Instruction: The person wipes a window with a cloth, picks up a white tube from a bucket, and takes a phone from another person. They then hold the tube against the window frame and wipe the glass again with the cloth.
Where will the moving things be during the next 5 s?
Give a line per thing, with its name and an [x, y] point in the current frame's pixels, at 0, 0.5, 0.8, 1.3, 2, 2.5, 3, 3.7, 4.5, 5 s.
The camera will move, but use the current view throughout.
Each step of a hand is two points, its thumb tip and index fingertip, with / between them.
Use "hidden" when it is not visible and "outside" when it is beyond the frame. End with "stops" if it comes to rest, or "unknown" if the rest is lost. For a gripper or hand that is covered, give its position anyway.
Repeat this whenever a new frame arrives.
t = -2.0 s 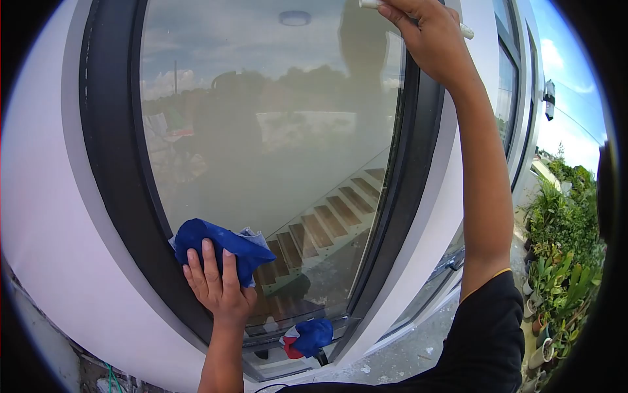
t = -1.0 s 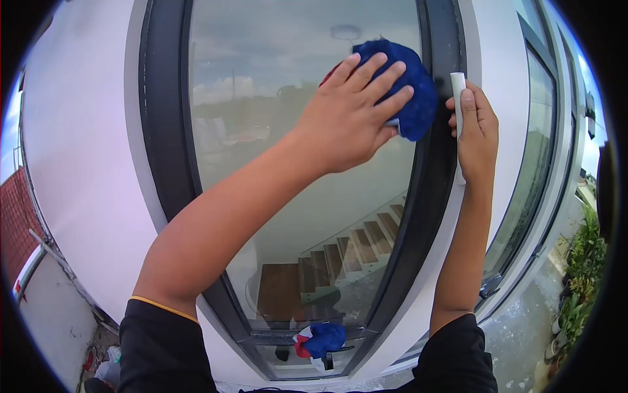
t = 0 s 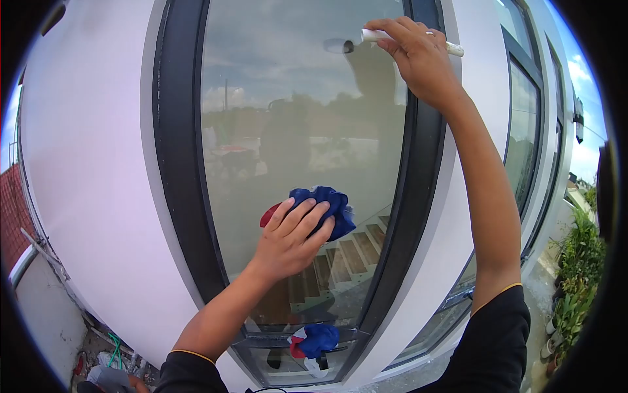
blue, grey and red cloth: [314, 213] [249, 240] [249, 240] [249, 240] [248, 240] hidden hidden [248, 243] stops
short white plastic tube: [412, 41] [367, 9] hidden hidden hidden [357, 9] [360, 12] [363, 15] [338, 15] [333, 19]
left hand: [312, 235]/[326, 219] [258, 260]/[255, 241] unknown
right hand: [384, 36]/[374, 25] [344, 8]/[338, 1] [343, 6]/outside [343, 9]/[335, 5] [344, 7]/[335, 2] [344, 10]/[334, 5] [343, 7]/[333, 4] [337, 12]/[328, 9] [321, 17]/[306, 16] [315, 14]/[302, 13]

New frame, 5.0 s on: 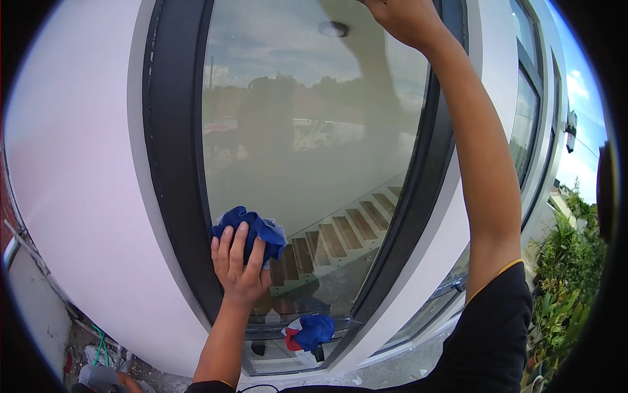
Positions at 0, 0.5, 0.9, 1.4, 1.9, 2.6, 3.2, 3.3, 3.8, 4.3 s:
blue, grey and red cloth: [249, 234] [249, 235] [249, 234] [351, 9] [388, 43] [387, 196] [342, 329] [341, 340] [284, 346] [278, 332]
short white plastic tube: outside outside [431, 55] [492, 142] [417, 304] [417, 320] [378, 343] [362, 348] [272, 354] [256, 341]
left hand: [260, 256]/[257, 235] [260, 257]/[257, 236] [261, 255]/[259, 233] [365, 51]/[360, 6] [377, 85]/[385, 48] [387, 226]/[398, 199] [347, 345]/[353, 331] [354, 358]/[351, 337] [275, 349]/[273, 333] [237, 322]/[254, 313]
right hand: outside outside outside [494, 136]/[498, 118] [423, 295]/[416, 285] [420, 318]/[414, 311] [379, 348]/[377, 336] [361, 352]/[359, 338] [293, 340]/[291, 317] [290, 325]/[287, 318]

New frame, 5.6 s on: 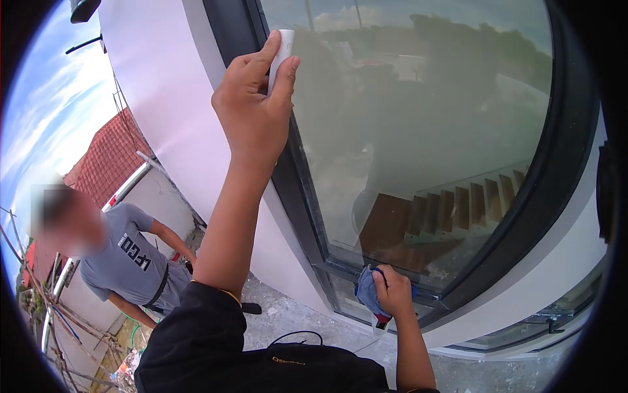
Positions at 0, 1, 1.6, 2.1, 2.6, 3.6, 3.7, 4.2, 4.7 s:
blue, grey and red cloth: [374, 294] [391, 255] [393, 189] [385, 143] [377, 130] [347, 137] [329, 106] [266, 27] [283, 28]
short white plastic tube: [276, 84] [319, 64] [323, 24] [319, 8] outside [273, 43] [273, 66] [253, 95] [269, 98]
left hand: [291, 56]/[275, 33] [333, 37]/[318, 22] [331, 8]/outside outside outside [276, 34]/[271, 25] [275, 58]/[271, 48] [256, 98]/[252, 84] [272, 102]/[267, 86]
right hand: [375, 274]/[378, 271] [391, 234]/[392, 233] [390, 174]/[391, 175] [381, 130]/[381, 132] [375, 118]/[377, 121] [341, 127]/[345, 127] [324, 100]/[329, 97] [254, 18]/[259, 15] [273, 21]/[270, 17]

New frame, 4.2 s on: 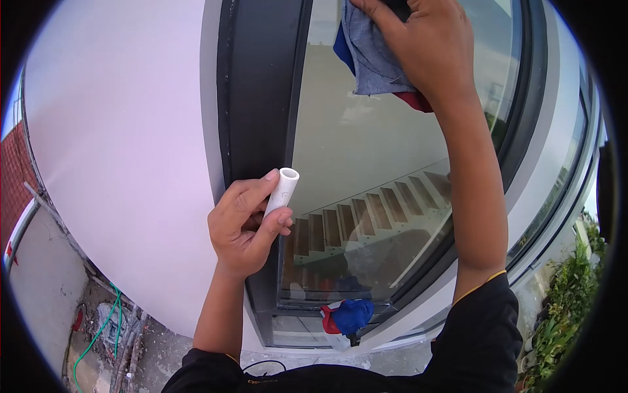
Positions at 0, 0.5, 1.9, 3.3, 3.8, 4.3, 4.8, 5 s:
blue, grey and red cloth: [383, 51] [425, 84] [425, 50] [497, 87] [492, 87] [502, 95] [503, 92] [502, 89]
short white plastic tube: [279, 201] [324, 216] [326, 178] [375, 54] [374, 48] [373, 55] [377, 48] [378, 47]
left hand: [282, 207]/[276, 172] [324, 221]/[323, 189] [332, 179]/[328, 145] [410, 17]/outside [407, 17]/outside [402, 19]/outside [406, 16]/outside [407, 19]/outside
right hand: [369, 12]/[378, 14] [404, 50]/[406, 39] [409, 13]/[415, 6] [519, 51]/[516, 52] [512, 49]/[510, 50] [520, 61]/[519, 61] [522, 59]/[521, 61] [518, 55]/[517, 57]

